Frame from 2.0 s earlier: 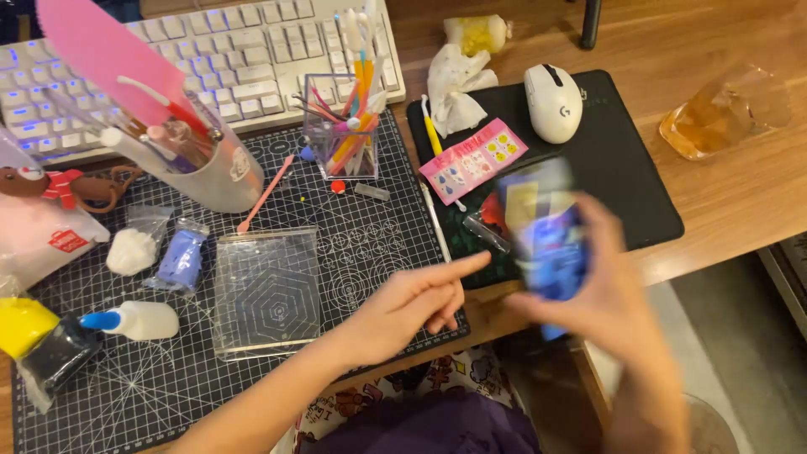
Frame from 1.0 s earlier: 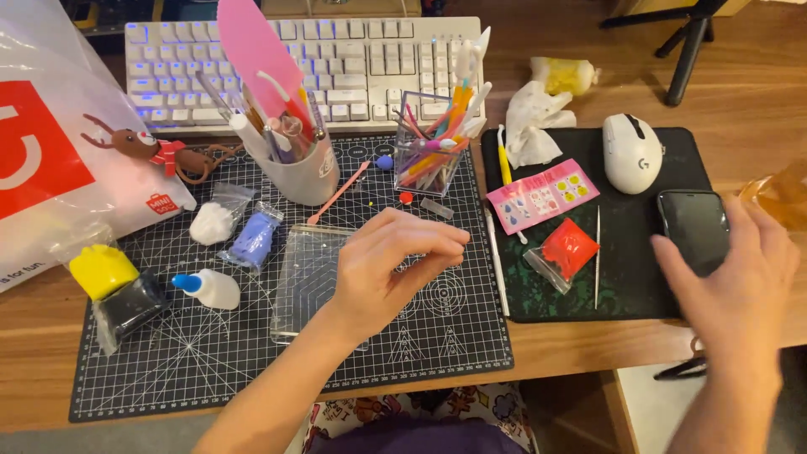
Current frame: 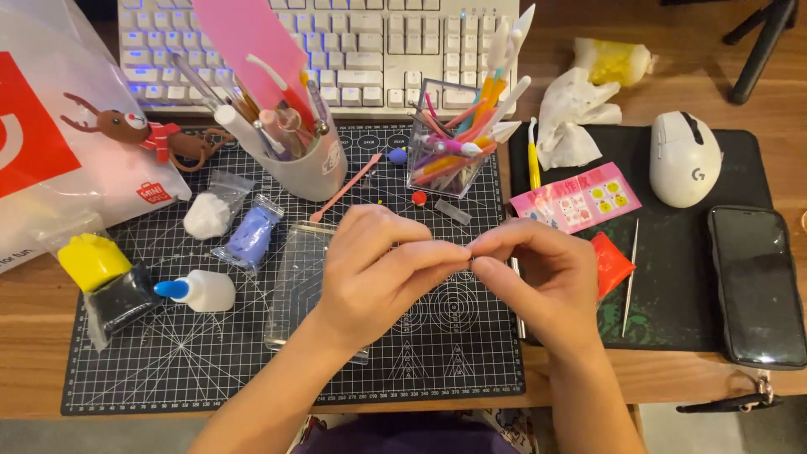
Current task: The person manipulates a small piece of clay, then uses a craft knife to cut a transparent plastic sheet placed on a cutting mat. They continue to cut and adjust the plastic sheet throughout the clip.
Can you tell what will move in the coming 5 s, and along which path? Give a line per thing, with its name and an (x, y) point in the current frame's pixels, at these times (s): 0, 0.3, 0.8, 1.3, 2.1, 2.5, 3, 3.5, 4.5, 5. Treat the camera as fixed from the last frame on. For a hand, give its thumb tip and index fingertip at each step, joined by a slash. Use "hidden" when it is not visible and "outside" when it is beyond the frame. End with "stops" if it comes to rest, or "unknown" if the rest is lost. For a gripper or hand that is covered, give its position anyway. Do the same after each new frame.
left hand: (460, 255)/(461, 252) (455, 248)/(459, 254) (460, 252)/(455, 245) (385, 205)/(388, 207) (412, 228)/(408, 222) (429, 232)/(423, 234) (422, 223)/(414, 240) (432, 231)/(434, 232) (454, 250)/(452, 235) (450, 251)/(458, 243)
right hand: (474, 261)/(474, 250) (470, 261)/(471, 252) (469, 248)/(468, 249) (529, 214)/(523, 219) (504, 223)/(495, 220) (511, 220)/(510, 226) (540, 198)/(532, 232) (525, 207)/(509, 212) (486, 236)/(482, 235) (462, 250)/(459, 244)

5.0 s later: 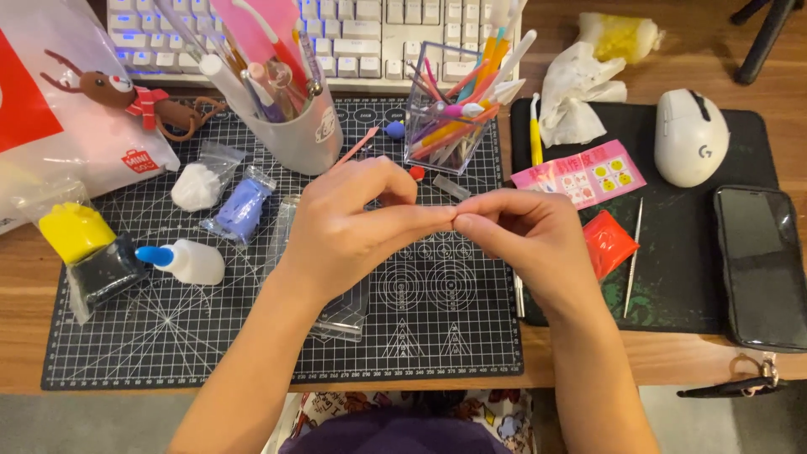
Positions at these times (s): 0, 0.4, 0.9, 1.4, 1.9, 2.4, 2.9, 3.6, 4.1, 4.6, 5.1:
clear gridded acrylic plate: (325, 275) (325, 275) (325, 275) (325, 275) (325, 275) (325, 275) (325, 275) (325, 275) (325, 268) (375, 290) (417, 293)
left hand: (445, 218)/(454, 208) (451, 223)/(403, 228) (457, 235)/(461, 220) (453, 226)/(455, 209) (430, 203)/(424, 204) (360, 193)/(360, 195) (364, 178)/(357, 182) (366, 162)/(354, 178) (341, 255)/(323, 213) (392, 339)/(348, 277) (433, 367)/(391, 279)
right hand: (459, 221)/(456, 216) (459, 227)/(458, 226) (463, 234)/(463, 232) (494, 192)/(476, 219) (488, 186)/(478, 202) (502, 172)/(498, 204) (497, 177)/(490, 198) (498, 174)/(492, 199) (494, 179)/(495, 197) (486, 232)/(498, 206) (468, 296)/(470, 263)

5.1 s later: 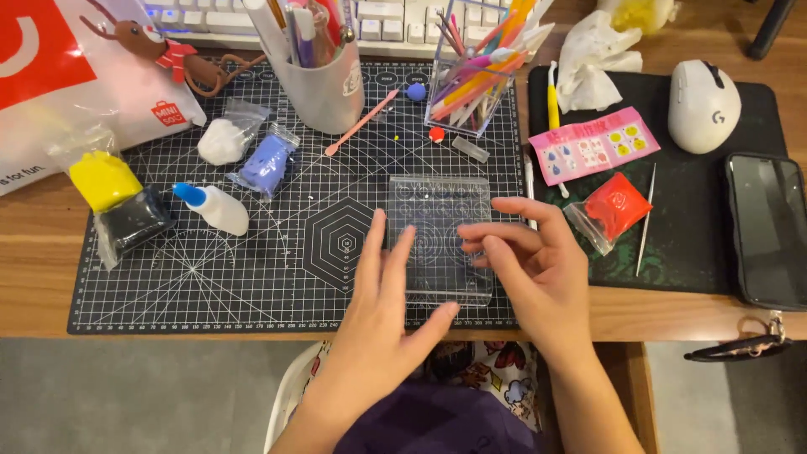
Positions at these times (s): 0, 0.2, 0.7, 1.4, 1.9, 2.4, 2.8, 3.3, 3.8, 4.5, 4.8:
left hand: (455, 308)/(414, 227) (439, 283)/(432, 231) (446, 238)/(448, 236) (440, 272)/(435, 242) (451, 303)/(437, 247) (445, 309)/(434, 250) (432, 297)/(423, 255) (428, 289)/(411, 243) stops
right hand: (491, 238)/(493, 208) (479, 246)/(482, 216) (467, 240)/(478, 202) (499, 257)/(493, 237) (479, 262)/(475, 249) (484, 258)/(477, 250) (486, 254)/(474, 250) (433, 284)/(440, 247) (444, 277)/(455, 241) (436, 284)/(449, 238) (432, 287)/(444, 240)

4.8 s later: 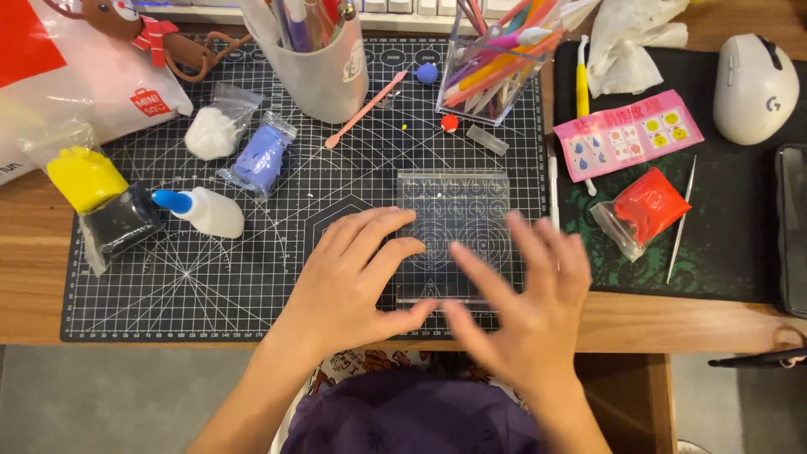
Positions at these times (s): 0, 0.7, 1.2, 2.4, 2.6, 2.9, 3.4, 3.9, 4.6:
left hand: (434, 297)/(419, 250) (434, 298)/(419, 251) (433, 297)/(418, 252) (443, 265)/(432, 211) (448, 243)/(434, 200) (442, 237)/(406, 168) (457, 303)/(444, 213) (454, 303)/(439, 210) (448, 304)/(431, 210)
right hand: (442, 295)/(456, 245) (513, 288)/(506, 245) (452, 288)/(470, 240) (475, 287)/(477, 245) (483, 289)/(486, 243) (491, 285)/(497, 245) (497, 279)/(507, 240) (466, 242)/(477, 235) (444, 249)/(447, 239)

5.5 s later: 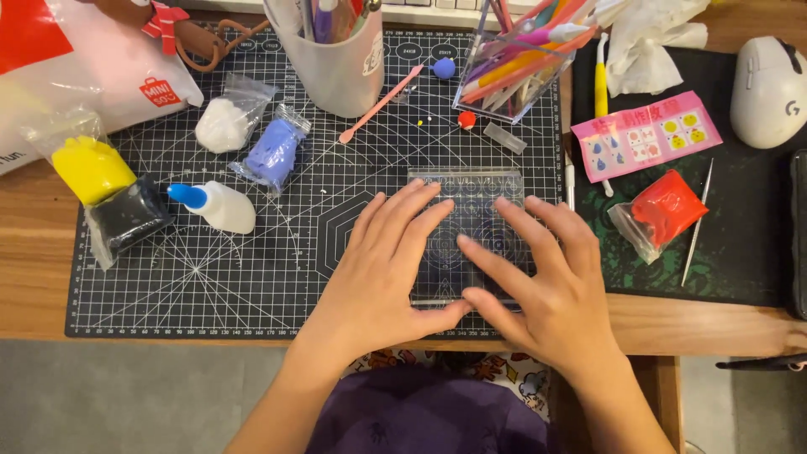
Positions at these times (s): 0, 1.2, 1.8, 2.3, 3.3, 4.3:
silver craft knife: (570, 185) (570, 185) (570, 185) (570, 185) (570, 185) (603, 282)
left hand: (468, 296)/(452, 206) (465, 304)/(453, 207) (466, 302)/(452, 207) (475, 308)/(454, 206) (468, 305)/(454, 208) (468, 317)/(442, 199)
right hand: (464, 287)/(462, 239) (457, 303)/(458, 252) (465, 299)/(468, 248) (468, 311)/(468, 253) (495, 282)/(494, 230) (610, 308)/(591, 276)

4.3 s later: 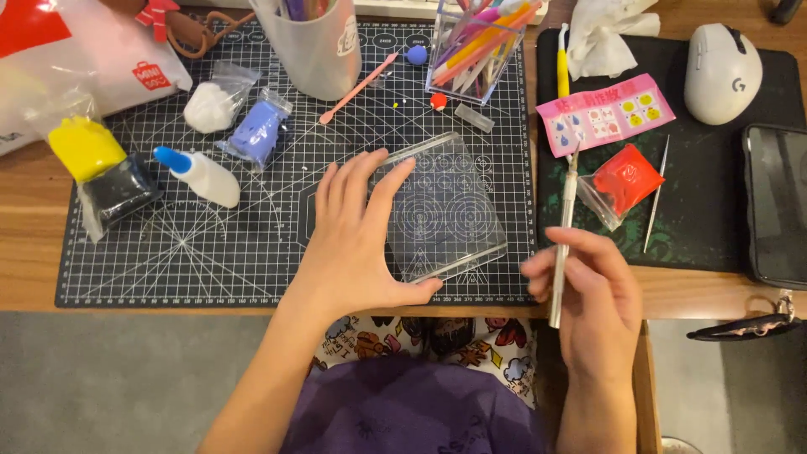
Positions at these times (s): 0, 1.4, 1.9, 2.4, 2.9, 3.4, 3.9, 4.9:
clear gridded acrylic plate: (439, 208) (414, 172) (445, 100) outside outside outside stops
silver craft knife: (564, 240) (580, 284) (594, 298) (521, 121) (474, 138) (467, 139) (465, 134) (465, 148)
tiny piece of black clay: hidden (443, 241) (465, 175) (423, 26) (412, 60) (403, 47) (401, 40) (402, 52)
left hand: (441, 281)/(412, 166) (453, 281)/(416, 163) (473, 214)/(442, 93) (426, 72)/outside (416, 102)/outside (409, 75)/outside (410, 63)/outside (402, 63)/outside
right hand: (571, 264)/(553, 236) (594, 359)/(607, 289) (554, 266)/(575, 268) (470, 91)/(502, 102) (447, 151)/(474, 140) (445, 156)/(469, 140) (443, 148)/(470, 136) (443, 159)/(465, 150)

